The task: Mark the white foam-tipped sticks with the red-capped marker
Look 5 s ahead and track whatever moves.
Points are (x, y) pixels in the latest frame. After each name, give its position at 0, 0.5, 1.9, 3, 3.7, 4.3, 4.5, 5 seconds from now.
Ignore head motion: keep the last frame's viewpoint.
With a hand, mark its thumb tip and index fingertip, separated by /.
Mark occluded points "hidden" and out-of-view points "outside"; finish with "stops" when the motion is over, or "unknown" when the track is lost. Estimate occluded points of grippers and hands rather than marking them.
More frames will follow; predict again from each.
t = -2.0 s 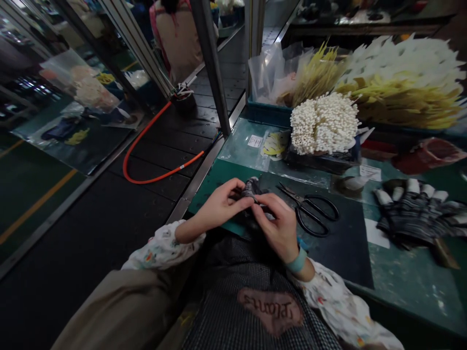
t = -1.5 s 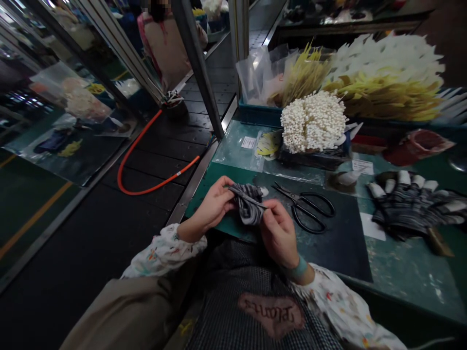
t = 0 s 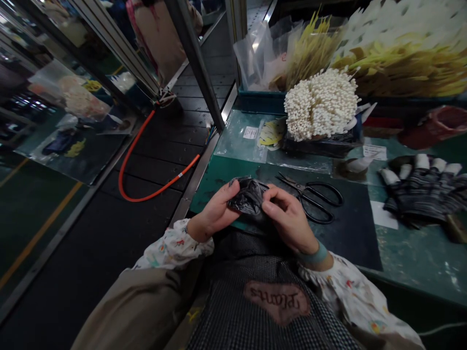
grey knit work glove: (249, 197) (251, 192) (252, 197) (260, 203) (277, 201) (244, 182) stops
left hand: (242, 181)/(253, 186) (244, 191)/(254, 184) (253, 212)/(257, 195) (256, 210)/(260, 204) (268, 220)/(269, 202) (235, 176)/(228, 170) (235, 185)/(232, 166) (229, 193)/(233, 160)
right hand: (260, 203)/(262, 208) (263, 202)/(260, 192) (271, 195)/(263, 202) (268, 205)/(277, 195) (280, 200)/(287, 196) (265, 212)/(255, 213) (262, 214)/(253, 217) (262, 216)/(253, 217)

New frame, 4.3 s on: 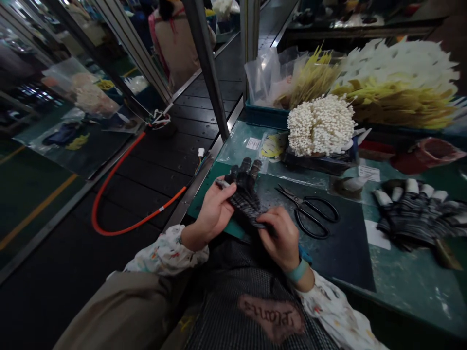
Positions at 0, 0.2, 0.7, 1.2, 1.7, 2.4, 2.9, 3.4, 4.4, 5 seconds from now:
grey knit work glove: (245, 191) (245, 192) (246, 191) (250, 192) (250, 191) (258, 212) (267, 211) (242, 196) (224, 202) (232, 209)
black-handled scissors: (307, 209) (307, 209) (307, 209) (307, 209) (307, 209) (307, 209) (307, 209) (304, 208) (254, 231) (255, 233)
left hand: (237, 183)/(231, 178) (237, 193)/(235, 173) (231, 199)/(236, 168) (235, 198)/(238, 172) (235, 196)/(236, 172) (251, 213)/(255, 191) (261, 208)/(267, 210) (242, 192)/(243, 189) (233, 182)/(231, 184) (245, 203)/(241, 180)
right hand: (263, 222)/(254, 222) (260, 224)/(252, 225) (261, 226)/(252, 226) (270, 225)/(259, 222) (267, 226)/(255, 226) (277, 210)/(267, 200) (286, 199)/(284, 191) (309, 214)/(311, 206) (250, 229)/(251, 226) (261, 232)/(250, 231)

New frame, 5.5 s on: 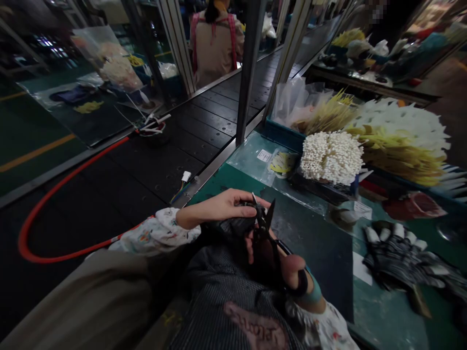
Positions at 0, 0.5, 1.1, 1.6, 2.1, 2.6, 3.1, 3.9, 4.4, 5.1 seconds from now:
grey knit work glove: (243, 220) (246, 224) (245, 210) (243, 196) (247, 198) (247, 205) (246, 210) (251, 211) (251, 212) (251, 203)
black-handled scissors: hidden hidden (278, 234) (272, 234) (286, 234) (279, 239) (273, 238) (277, 237) (277, 241) (292, 234)
left hand: (262, 215)/(270, 210) (260, 209)/(270, 211) (255, 195)/(260, 181) (245, 179)/(243, 179) (246, 183)/(242, 186) (249, 187)/(247, 189) (259, 214)/(245, 201) (259, 209)/(240, 210) (256, 208)/(241, 210) (253, 201)/(242, 200)

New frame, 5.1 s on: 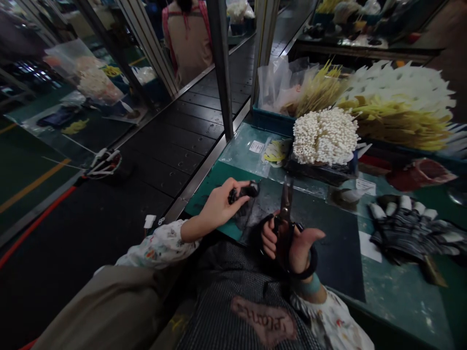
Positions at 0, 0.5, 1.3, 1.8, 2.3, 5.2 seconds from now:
grey knit work glove: (244, 199) (233, 194) (240, 204) (245, 204) (243, 201) hidden
black-handled scissors: (285, 227) (263, 240) (264, 237) (273, 237) (277, 231) hidden
left hand: (247, 197)/(235, 198) (240, 181)/(218, 181) (253, 202)/(230, 193) (256, 207)/(232, 194) (250, 196)/(230, 189) unknown
right hand: (318, 230)/(270, 230) (274, 234)/(252, 242) (284, 235)/(248, 236) (317, 243)/(254, 242) (309, 228)/(267, 238) unknown

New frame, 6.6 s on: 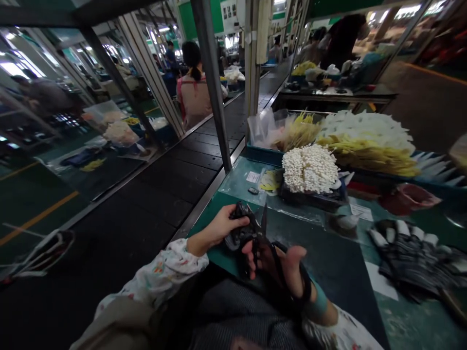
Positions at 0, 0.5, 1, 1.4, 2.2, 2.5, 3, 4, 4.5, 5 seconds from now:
grey knit work glove: (241, 226) (244, 226) (243, 225) (241, 220) (233, 191) (243, 204) (255, 214) (263, 250) (281, 256) (323, 267)
black-handled scissors: (270, 255) (270, 245) (270, 246) (276, 243) (287, 240) (306, 255) stops
left hand: (255, 220)/(248, 217) (253, 223)/(249, 221) (253, 223)/(250, 220) (250, 214)/(249, 211) (229, 199)/(231, 184) (247, 218)/(247, 194) (259, 239)/(250, 203) (251, 241)/(258, 258) (270, 251)/(270, 257) (309, 265)/(294, 247)
right hand: (298, 247)/(244, 253) (306, 251)/(251, 253) (299, 253)/(257, 260) (301, 239)/(265, 255) (291, 247)/(291, 242) (283, 244)/(291, 233) (263, 237)/(258, 234) (270, 224)/(265, 229) (304, 247)/(298, 248) (324, 268)/(314, 257)

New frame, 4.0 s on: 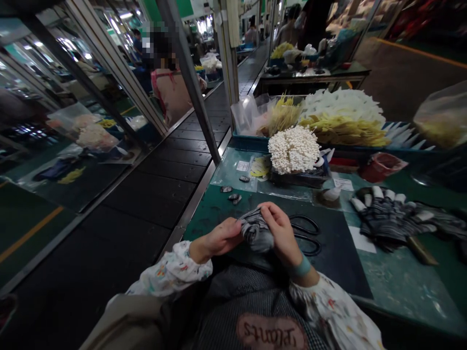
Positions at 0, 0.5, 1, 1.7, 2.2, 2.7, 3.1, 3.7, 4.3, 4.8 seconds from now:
grey knit work glove: (256, 229) (273, 232) (310, 235) (348, 158) (319, 163) stops
bunch of grey glove fingertip scraps: (233, 196) (233, 196) (233, 196) (233, 196) (233, 196) (233, 196) (233, 196) (234, 193) (242, 149) hidden
left hand: (244, 223)/(253, 238) (263, 229)/(264, 236) (298, 236)/(285, 224) (283, 224)/(281, 222) (234, 223)/(235, 223) (230, 222)/(232, 224) (229, 204)/(223, 193) (230, 194)/(237, 188) (242, 151)/(247, 150) (270, 100)/(267, 93)
right hand: (260, 205)/(257, 211) (293, 221)/(288, 223) (311, 235)/(301, 227) (354, 164)/(357, 154) (305, 163)/(308, 164) (305, 167)/(308, 165) unknown

